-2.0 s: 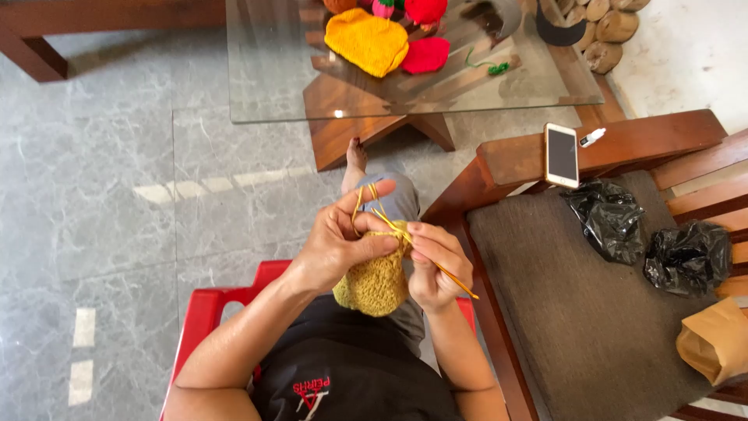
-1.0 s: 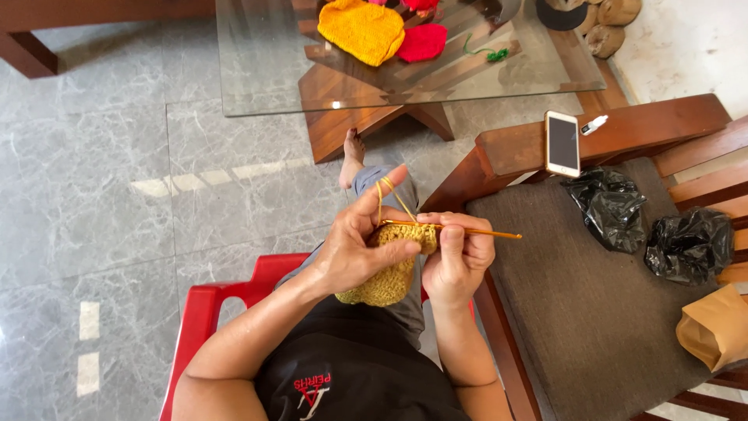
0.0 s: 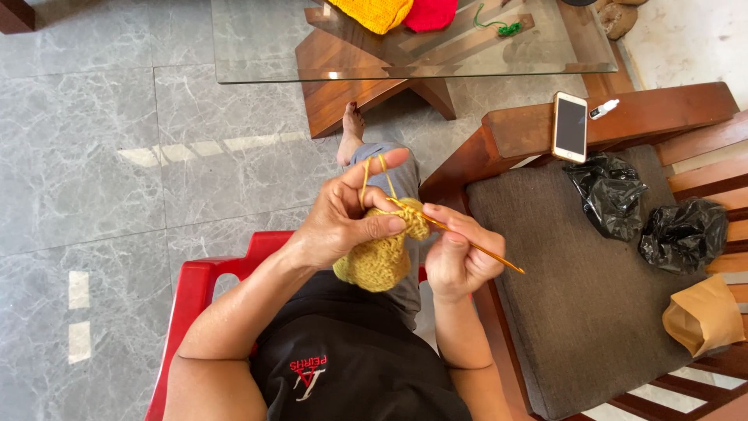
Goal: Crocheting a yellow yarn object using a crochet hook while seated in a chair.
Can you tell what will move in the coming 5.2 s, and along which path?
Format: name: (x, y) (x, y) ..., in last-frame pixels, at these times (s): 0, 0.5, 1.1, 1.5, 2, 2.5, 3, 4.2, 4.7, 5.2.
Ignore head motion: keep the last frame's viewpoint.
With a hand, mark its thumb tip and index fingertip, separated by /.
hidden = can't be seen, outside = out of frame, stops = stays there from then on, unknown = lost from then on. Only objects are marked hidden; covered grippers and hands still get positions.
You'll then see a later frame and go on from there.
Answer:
yellow crocheted piece with working yarn: (379, 253) (381, 261) (398, 256) (395, 259) (379, 259) (378, 260) (376, 260) (378, 261) (381, 253) (373, 263)
golden crochet hook: (456, 235) (461, 227) (469, 228) (435, 226) (479, 245) (477, 249) (475, 229) (475, 230) (446, 270) (448, 255)
left hand: (404, 231)/(400, 154) (411, 240)/(413, 171) (409, 274)/(403, 141) (423, 226)/(375, 134) (397, 227)/(395, 148) (387, 230)/(407, 168) (400, 240)/(409, 168) (391, 232)/(398, 172) (393, 218)/(388, 162) (397, 234)/(396, 167)
right hand: (459, 238)/(450, 229) (466, 229)/(452, 224) (472, 225)/(465, 226) (430, 227)/(436, 222) (475, 249)/(471, 236) (472, 249)/(476, 244) (491, 228)/(492, 221) (500, 232)/(470, 229) (427, 266)/(430, 253) (445, 267)/(441, 247)

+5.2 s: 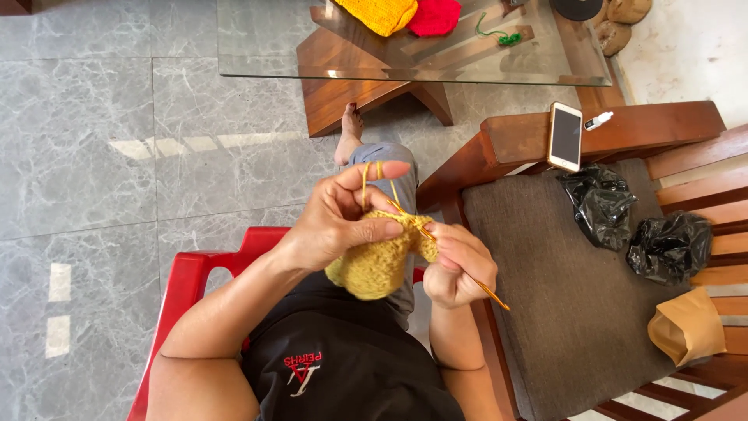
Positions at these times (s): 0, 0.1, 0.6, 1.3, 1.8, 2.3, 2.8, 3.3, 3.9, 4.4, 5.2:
yellow crocheted piece with working yarn: (376, 260) (378, 257) (388, 264) (395, 265) (401, 268) (397, 268) (381, 266) (384, 266) (378, 266) stops
golden crochet hook: (450, 255) (465, 266) (462, 239) (466, 244) (489, 258) (449, 254) (487, 264) (470, 250) (471, 257) (475, 275) (476, 274)
left hand: (401, 232)/(403, 166) (397, 225)/(399, 173) (417, 249)/(415, 211) (388, 255)/(387, 128) (383, 204)/(362, 218) (432, 239)/(390, 142) (405, 238)/(403, 144) (425, 238)/(402, 146) (393, 228)/(398, 150) (401, 239)/(416, 160) (387, 231)/(407, 169)
right hand: (447, 266)/(442, 247) (468, 274)/(458, 259) (469, 244)/(449, 233) (477, 244)/(463, 240) (502, 260)/(488, 254) (441, 251)/(446, 239) (490, 264)/(486, 254) (479, 256)/(468, 241) (479, 272)/(467, 253) (485, 285)/(472, 270) (482, 282)/(473, 267)

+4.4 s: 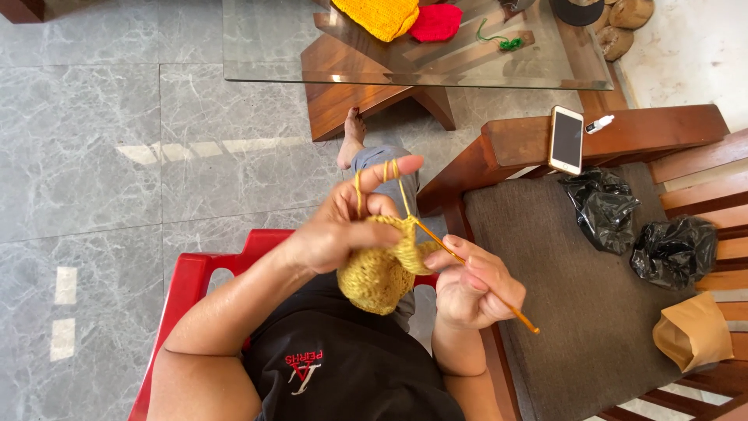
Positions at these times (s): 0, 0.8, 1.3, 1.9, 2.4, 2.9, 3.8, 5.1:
yellow crocheted piece with working yarn: (378, 267) (375, 264) (379, 273) (338, 221) (400, 189) (387, 186) (363, 172) (426, 167)
golden crochet hook: (476, 275) (476, 274) (449, 228) (341, 117) (377, 110) (356, 109) (318, 79) (525, 151)
left hand: (402, 239)/(417, 161) (388, 231)/(408, 170) (418, 241)/(425, 193) (302, 162)/(313, 163) (354, 127)/(355, 136) (340, 127)/(344, 136) (301, 98)/(308, 109) (477, 135)/(460, 144)
right hand: (485, 284)/(472, 271) (482, 282)/(474, 267) (449, 223)/(441, 222) (379, 233)/(397, 237) (456, 149)/(453, 147) (415, 163)/(422, 155) (442, 140)/(439, 136) (493, 141)/(483, 135)

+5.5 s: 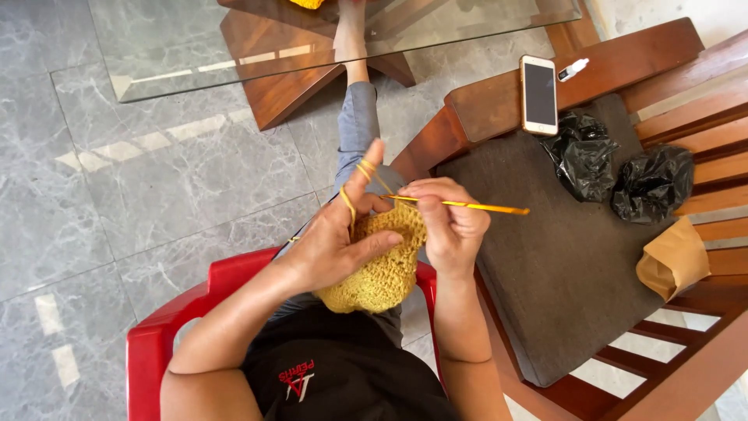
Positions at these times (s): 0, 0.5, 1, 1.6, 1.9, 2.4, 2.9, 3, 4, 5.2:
yellow crocheted piece with working yarn: (380, 267) (362, 290) (362, 308) (373, 306) (379, 309) (374, 312) (370, 308) (368, 309) (369, 306) (383, 298)
golden crochet hook: (456, 203) (443, 231) (456, 233) (471, 245) (460, 235) (447, 244) (466, 244) (465, 248) (475, 290) (473, 270)
left hand: (401, 237)/(379, 144) (384, 259)/(366, 173) (371, 278)/(383, 222) (379, 277)/(388, 215) (390, 287)/(394, 212) (400, 288)/(395, 209) (378, 268)/(393, 232) (375, 268)/(391, 234) (382, 275)/(382, 215) (406, 274)/(405, 205)
right hand: (421, 197)/(412, 193) (428, 227)/(419, 215) (438, 236)/(421, 235) (447, 244)/(426, 237) (451, 233)/(430, 231) (423, 243)/(408, 234) (440, 245)/(424, 244) (432, 251)/(419, 249) (442, 279)/(429, 262) (447, 254)/(438, 241)

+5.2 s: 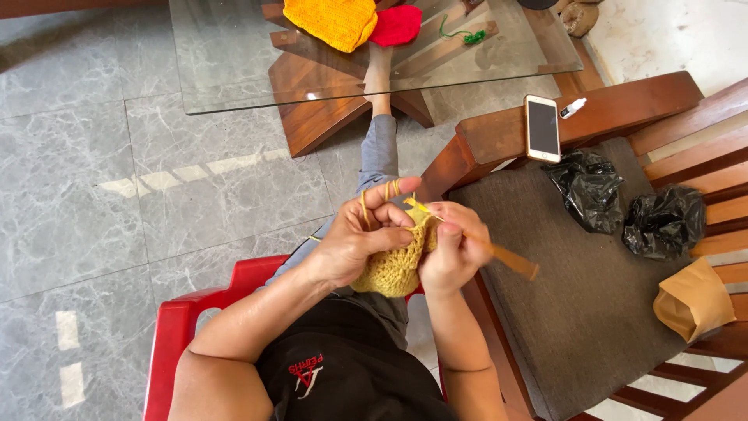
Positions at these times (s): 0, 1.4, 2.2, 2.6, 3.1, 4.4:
yellow crocheted piece with working yarn: (392, 262) (382, 255) (378, 262) (386, 267) (366, 262) (360, 265)
golden crochet hook: (472, 237) (436, 242) (444, 231) (426, 234) (459, 251) (461, 269)
left hand: (413, 239)/(414, 183) (400, 219)/(395, 169) (405, 221)/(384, 149) (404, 231)/(367, 147) (393, 232)/(373, 140) (382, 236)/(399, 171)
right hand: (449, 221)/(442, 214) (407, 223)/(417, 218) (417, 217)/(419, 211) (404, 222)/(404, 214) (453, 255)/(442, 237) (456, 270)/(446, 255)

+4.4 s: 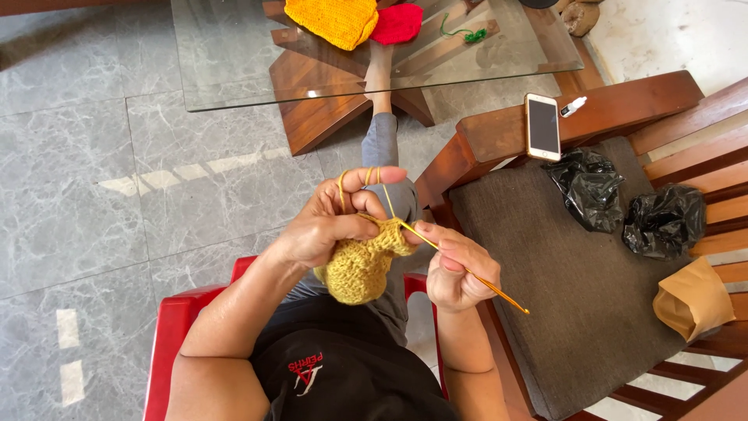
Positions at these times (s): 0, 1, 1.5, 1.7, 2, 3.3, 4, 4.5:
yellow crocheted piece with working yarn: (362, 262) (380, 258) (399, 251) (411, 251) (396, 281) (371, 270) (400, 281) (402, 253)
golden crochet hook: (463, 267) (443, 237) (463, 247) (488, 262) (494, 260) (496, 261) (481, 238) (466, 271)
left hand: (384, 233)/(402, 169) (408, 234)/(393, 150) (418, 240)/(405, 162) (419, 267)/(424, 168) (428, 263)/(438, 175) (400, 242)/(404, 210) (374, 230)/(354, 248) (426, 246)/(390, 156)
right hand: (458, 267)/(448, 252) (425, 224)/(424, 212) (459, 248)/(462, 235) (493, 276)/(491, 261) (512, 269)/(498, 254) (502, 265)/(476, 253) (490, 235)/(466, 240) (455, 262)/(453, 260)

